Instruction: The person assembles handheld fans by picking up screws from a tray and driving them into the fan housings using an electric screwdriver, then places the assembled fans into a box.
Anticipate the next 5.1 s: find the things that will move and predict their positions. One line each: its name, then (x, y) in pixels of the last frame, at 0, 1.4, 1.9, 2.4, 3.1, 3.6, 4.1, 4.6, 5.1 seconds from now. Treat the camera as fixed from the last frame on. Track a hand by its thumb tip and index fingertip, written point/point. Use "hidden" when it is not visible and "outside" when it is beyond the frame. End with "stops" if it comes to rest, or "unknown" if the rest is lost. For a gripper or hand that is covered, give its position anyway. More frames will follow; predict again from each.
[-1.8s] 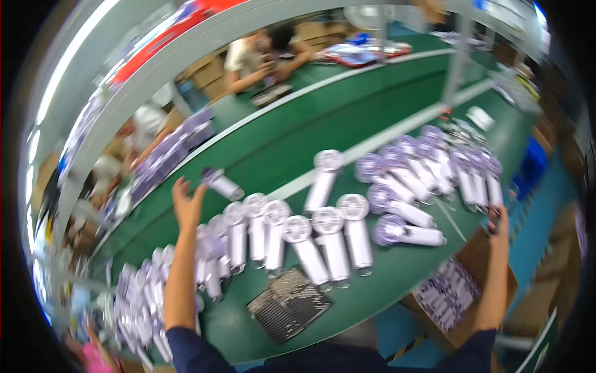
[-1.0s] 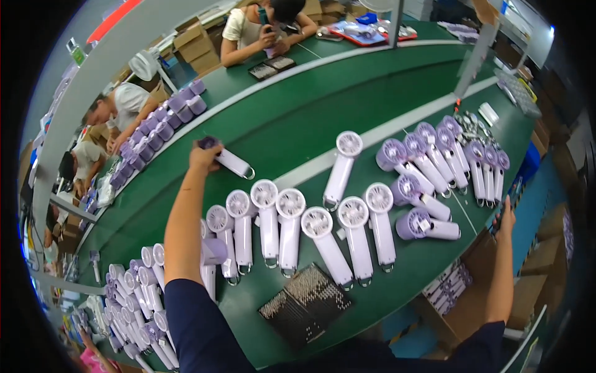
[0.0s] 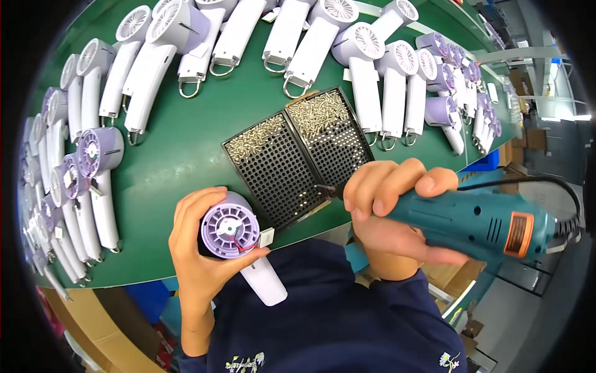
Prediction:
teal electric screwdriver: (461, 221) (401, 306) (409, 257) (411, 209) (396, 267) (385, 333) (344, 319) (339, 315) (483, 252)
white and purple handheld fan: (242, 246) (266, 244) (267, 241) (260, 235) (259, 236) (262, 236) (268, 238) (265, 238) (248, 238)
left hand: (262, 245)/(221, 195) (272, 242)/(232, 189) (271, 242)/(231, 192) (264, 238)/(246, 212) (264, 236)/(251, 220) (273, 237)/(247, 202) (272, 235)/(246, 201) (251, 244)/(238, 177) (253, 239)/(235, 180)
right hand: (460, 276)/(433, 186) (433, 372)/(389, 294) (481, 331)/(405, 193) (508, 296)/(409, 114) (461, 346)/(367, 214) outside/(363, 319) outside/(287, 272) outside/(284, 277) (497, 307)/(494, 230)

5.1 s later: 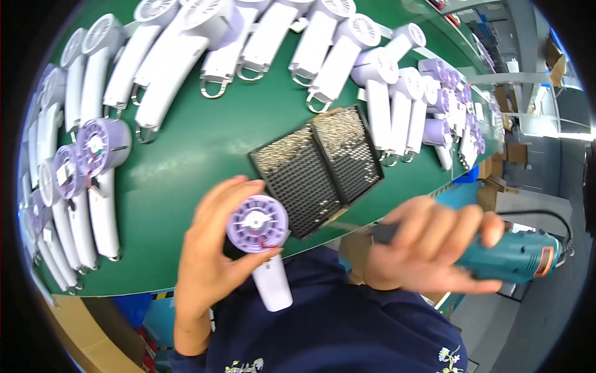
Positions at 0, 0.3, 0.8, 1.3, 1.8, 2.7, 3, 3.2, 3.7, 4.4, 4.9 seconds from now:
teal electric screwdriver: (480, 252) (473, 200) (461, 177) (473, 191) (443, 261) (365, 256) (405, 266) (456, 233) (460, 222) (453, 235) (451, 264)
left hand: (271, 248)/(261, 190) (267, 251)/(241, 191) (268, 253)/(229, 191) (271, 250)/(224, 193) (283, 240)/(249, 189) (282, 243)/(254, 190) (283, 241)/(251, 189) (281, 238)/(251, 190) (275, 240)/(237, 188) (275, 240)/(236, 187) (282, 237)/(246, 187)
right hand: (491, 293)/(490, 235) (480, 249)/(471, 168) (477, 223)/(455, 150) (486, 242)/(475, 158) (466, 318)/(464, 241) (390, 341)/(311, 212) (407, 331)/(325, 214) (468, 308)/(428, 193) (471, 267)/(446, 201) (454, 277)/(434, 213) (487, 306)/(470, 251)

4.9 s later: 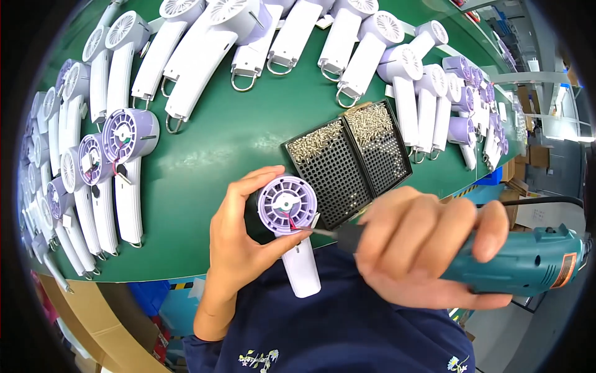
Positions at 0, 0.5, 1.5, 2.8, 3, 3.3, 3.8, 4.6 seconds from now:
teal electric screwdriver: (475, 256) (447, 251) (319, 300) (455, 233) (473, 211) (469, 179) (471, 180) (490, 188)
white and purple handheld fan: (292, 229) (286, 221) (277, 181) (467, 214) (481, 189) (472, 161) (476, 163) (485, 158)
white and purple handheld fan: (110, 13) (110, 13) (110, 13) (110, 13) (110, 13) (110, 13) outside (188, 193)
left hand: (306, 228)/(273, 177) (295, 225)/(273, 170) (275, 205)/(257, 169) (470, 216)/(487, 180) (476, 161)/(495, 124) outside outside (229, 222)/(218, 197)
right hand: (507, 303)/(494, 242) (466, 315)/(416, 229) (279, 297)/(246, 233) (442, 234)/(438, 222) (467, 204)/(461, 198) (466, 176)/(459, 177) (467, 176)/(461, 178) (488, 188)/(477, 182)

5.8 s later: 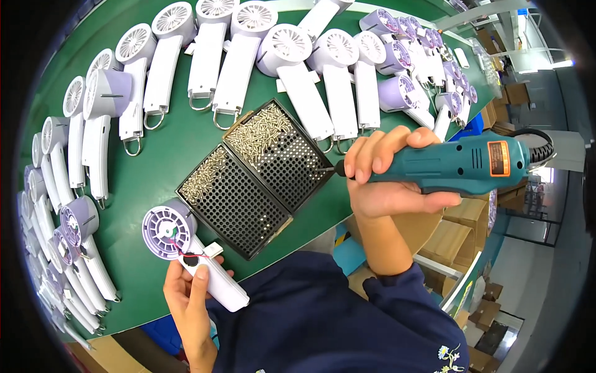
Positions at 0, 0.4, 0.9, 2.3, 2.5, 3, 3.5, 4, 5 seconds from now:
teal electric screwdriver: (447, 165) (447, 185) (417, 266) (102, 256) (100, 251) (118, 196) (429, 221) (395, 245) (255, 329)
white and purple handheld fan: (190, 252) (191, 250) (209, 244) (242, 234) (244, 233) (210, 243) (194, 246) (192, 247) (214, 237)
left hand: (201, 264)/(197, 244) (202, 264)/(198, 243) (222, 270)/(215, 244) (226, 273)/(220, 250) (225, 274)/(219, 248) (220, 266)/(206, 239) (210, 268)/(199, 242) (210, 269)/(197, 242) (221, 266)/(205, 238)
right hand: (460, 219)/(415, 133) (447, 241)/(404, 149) (477, 332)/(443, 228) (196, 369)/(81, 223) (189, 365)/(80, 217) outside/(62, 238) (456, 275)/(388, 189) (418, 298)/(349, 222) outside/(134, 314)

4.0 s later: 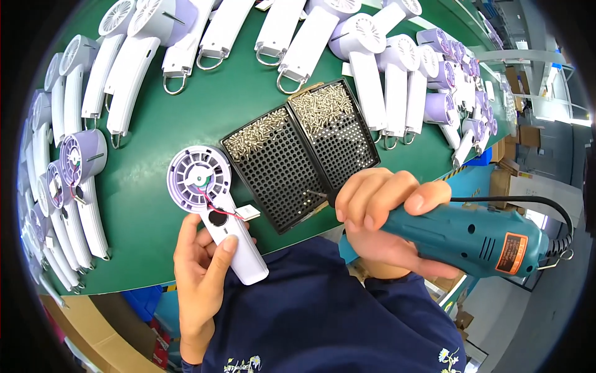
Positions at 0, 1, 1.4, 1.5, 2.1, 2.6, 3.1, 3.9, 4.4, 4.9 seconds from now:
teal electric screwdriver: (452, 233) (465, 271) (332, 307) (337, 305) (379, 223) (488, 246) (441, 249) (466, 272) (393, 314) (337, 346)
white and purple handheld fan: (214, 210) (233, 205) (232, 204) (227, 207) (252, 191) (225, 202) (217, 204) (222, 202) (238, 203) (270, 184)
left hand: (232, 237)/(219, 205) (245, 236)/(229, 203) (240, 238)/(222, 200) (239, 239)/(222, 204) (258, 226)/(242, 197) (239, 232)/(228, 201) (230, 231)/(218, 196) (233, 232)/(222, 200) (249, 237)/(228, 199) (262, 232)/(241, 196)
right hand: (453, 287)/(427, 205) (493, 356)/(507, 243) outside/(208, 197) (380, 371)/(228, 200) (396, 301)/(298, 173) (496, 303)/(483, 220) (449, 298)/(415, 226) (477, 326)/(463, 249) (444, 372)/(327, 311) (327, 369)/(210, 228)

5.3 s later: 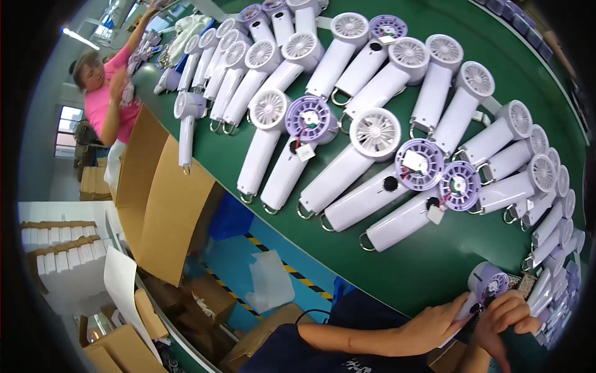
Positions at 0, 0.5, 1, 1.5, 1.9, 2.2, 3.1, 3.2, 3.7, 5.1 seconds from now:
teal electric screwdriver: (526, 347) (515, 340) outside outside outside outside outside outside outside hidden
white and purple handheld fan: (475, 298) (465, 301) (469, 282) (473, 288) (476, 288) (477, 288) (476, 288) (476, 288) (475, 287) (468, 296)
left hand: (464, 322)/(468, 291) (458, 330)/(463, 291) (465, 285)/(480, 281) (472, 293)/(481, 290) (476, 298)/(482, 290) stops
right hand: outside/(521, 324) (483, 342)/(497, 299) unknown

